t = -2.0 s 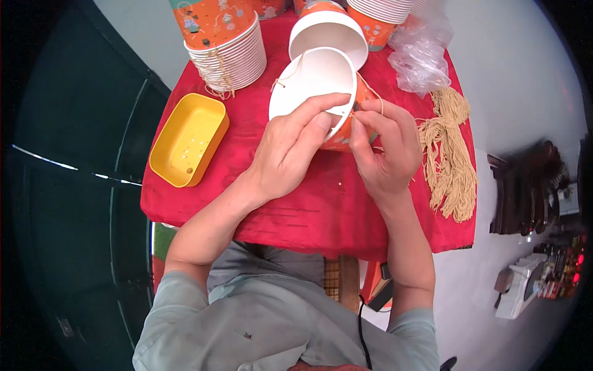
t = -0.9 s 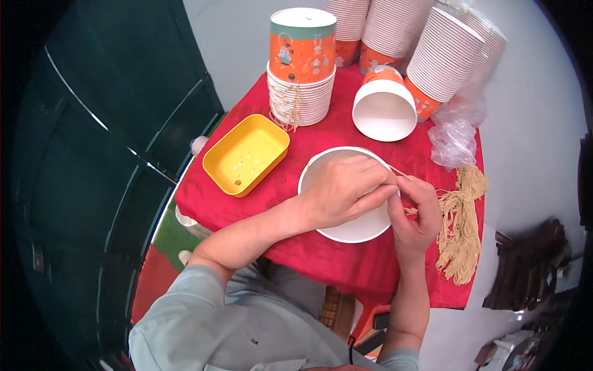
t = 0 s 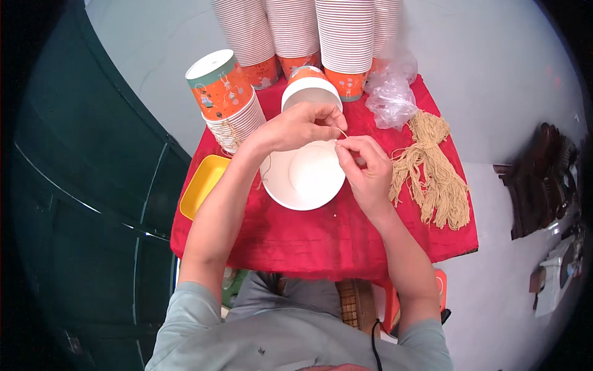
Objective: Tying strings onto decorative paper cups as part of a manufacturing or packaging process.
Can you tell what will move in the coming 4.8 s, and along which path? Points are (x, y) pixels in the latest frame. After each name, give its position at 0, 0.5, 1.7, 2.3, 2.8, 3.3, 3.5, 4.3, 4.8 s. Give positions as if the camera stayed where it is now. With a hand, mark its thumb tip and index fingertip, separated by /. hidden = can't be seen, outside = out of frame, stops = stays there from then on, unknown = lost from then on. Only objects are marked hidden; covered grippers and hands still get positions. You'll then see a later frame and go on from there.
orange patterned paper cup: (304, 172) (309, 163) (301, 161) (301, 161) (300, 161) (300, 160) stops
tan string: (341, 132) (346, 123) (321, 164) (336, 158) (342, 157) (340, 152) (337, 150) stops
left hand: (341, 133)/(339, 134) (342, 116)/(346, 116) (328, 151)/(325, 150) (333, 156)/(328, 162) (338, 157)/(338, 162) (339, 155)/(339, 160) (335, 155)/(335, 156) (331, 149)/(330, 145) (329, 151)/(330, 146)

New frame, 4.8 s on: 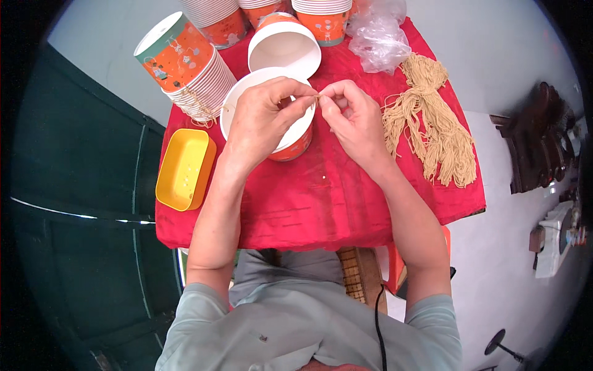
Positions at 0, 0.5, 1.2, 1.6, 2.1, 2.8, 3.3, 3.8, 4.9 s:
tan string: (317, 96) (316, 97) (285, 132) (282, 126) (283, 126) (280, 127) (282, 131) (281, 131) (282, 125)
left hand: (308, 103)/(309, 97) (307, 102)/(311, 93) (295, 96)/(297, 104) (295, 92)/(296, 107) (296, 99)/(297, 110) (296, 96)/(298, 108) (301, 98)/(305, 108) (300, 95)/(302, 106) (296, 90)/(302, 103)
right hand: (322, 101)/(324, 100) (319, 101)/(321, 97) (305, 112)/(310, 105) (309, 110)/(310, 101) (312, 109)/(316, 103) (312, 113)/(315, 106) (312, 108)/(315, 102) (316, 107)/(321, 105) (317, 106)/(318, 99)

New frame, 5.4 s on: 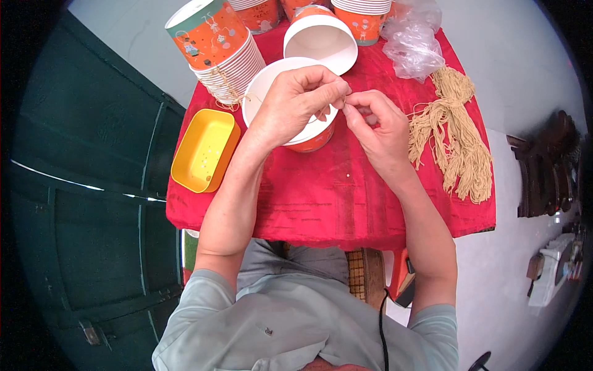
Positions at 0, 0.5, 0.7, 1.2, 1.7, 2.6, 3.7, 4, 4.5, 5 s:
orange patterned paper cup: (293, 105) (293, 104) (294, 103) (292, 106) (293, 101) (298, 94) (301, 90) stops
tan string: (326, 109) (326, 116) (320, 129) (318, 139) (326, 134) (327, 133) (332, 134) (328, 130) (330, 123) (336, 115)
left hand: (342, 86)/(344, 94) (338, 130)/(337, 94) (327, 146)/(323, 110) (321, 149)/(320, 129) (317, 143)/(317, 125) (318, 141)/(320, 128) (314, 135)/(316, 122) (315, 133)/(315, 118) (310, 127)/(311, 114) (312, 129)/(314, 118)
right hand: (348, 107)/(349, 103) (347, 112)/(349, 103) (341, 121)/(346, 113) (339, 136)/(339, 131) (342, 138)/(341, 128) (336, 139)/(337, 127) (335, 155)/(341, 143) (333, 143)/(338, 133) (340, 143)/(342, 141) (358, 112)/(357, 110)

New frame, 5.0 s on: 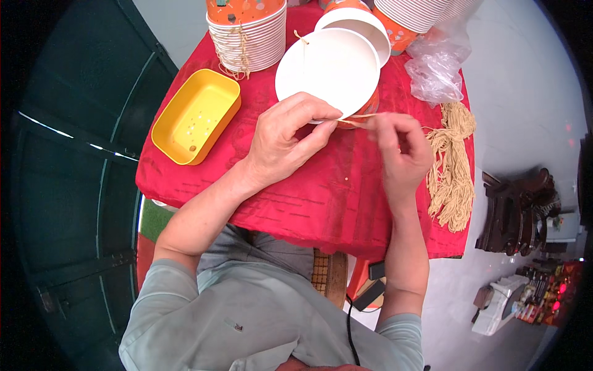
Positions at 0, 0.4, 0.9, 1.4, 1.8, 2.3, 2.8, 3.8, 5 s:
orange patterned paper cup: (329, 78) (328, 76) (339, 74) (339, 74) (337, 73) (341, 73) (349, 81) (343, 76) (335, 74)
tan string: (357, 119) (373, 125) (370, 141) (363, 133) (365, 126) (357, 110) (352, 94) (357, 112) (367, 120)
left hand: (328, 126)/(335, 115) (326, 127)/(335, 116) (383, 122)/(392, 99) (367, 112)/(365, 109) (365, 115)/(363, 111) (348, 121)/(342, 117) (341, 112)/(343, 112) (339, 123)/(334, 118) (353, 121)/(346, 117)
right hand: (378, 122)/(378, 120) (397, 122)/(407, 104) (382, 127)/(394, 106) (370, 120)/(377, 102) (371, 121)/(375, 111) (363, 122)/(368, 117) (365, 122)/(372, 121) (370, 122)/(379, 122) (382, 125)/(387, 122)

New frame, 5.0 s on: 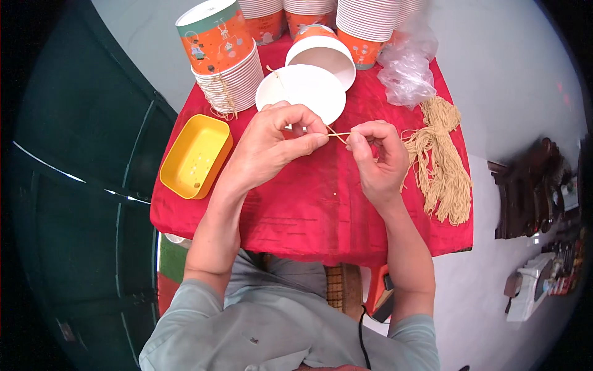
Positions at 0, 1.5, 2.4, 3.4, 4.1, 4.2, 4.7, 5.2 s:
orange patterned paper cup: (300, 100) (298, 100) (301, 104) (327, 109) (325, 111) (325, 111) (325, 112) (318, 115)
tan string: (337, 134) (343, 133) (338, 137) (337, 151) (337, 152) (337, 152) (341, 155) (342, 159)
left hand: (323, 138)/(318, 136) (335, 142)/(330, 146) (309, 128)/(310, 111) (335, 145)/(333, 123) (335, 146)/(336, 122) (336, 147)/(335, 121) (330, 145)/(335, 116) (330, 132)/(335, 132)
right hand: (353, 136)/(357, 133) (349, 139)/(347, 133) (359, 121)/(351, 128) (345, 134)/(352, 134) stops

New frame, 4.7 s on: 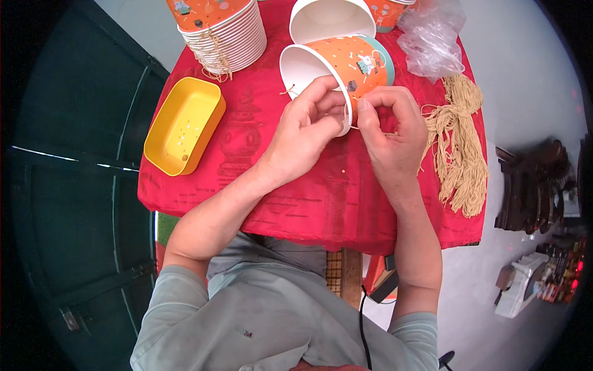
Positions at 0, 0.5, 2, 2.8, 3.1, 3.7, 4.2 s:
orange patterned paper cup: (339, 74) (330, 77) (352, 72) (341, 95) (344, 94) (344, 91) (343, 88)
tan string: (356, 128) (356, 132) (350, 104) (350, 102) (353, 97) (359, 92) (362, 103)
left hand: (343, 115)/(351, 80) (344, 98)/(349, 100) (336, 98)/(337, 82) (342, 107)/(353, 91) (345, 104)/(346, 93) (344, 95)/(346, 86) (350, 103)/(349, 91)
right hand: (364, 104)/(371, 105) (361, 104)/(368, 101) (358, 108)/(363, 98) (356, 114)/(364, 103) (359, 114)/(365, 103) (361, 105)/(370, 96) (374, 92)/(371, 83)

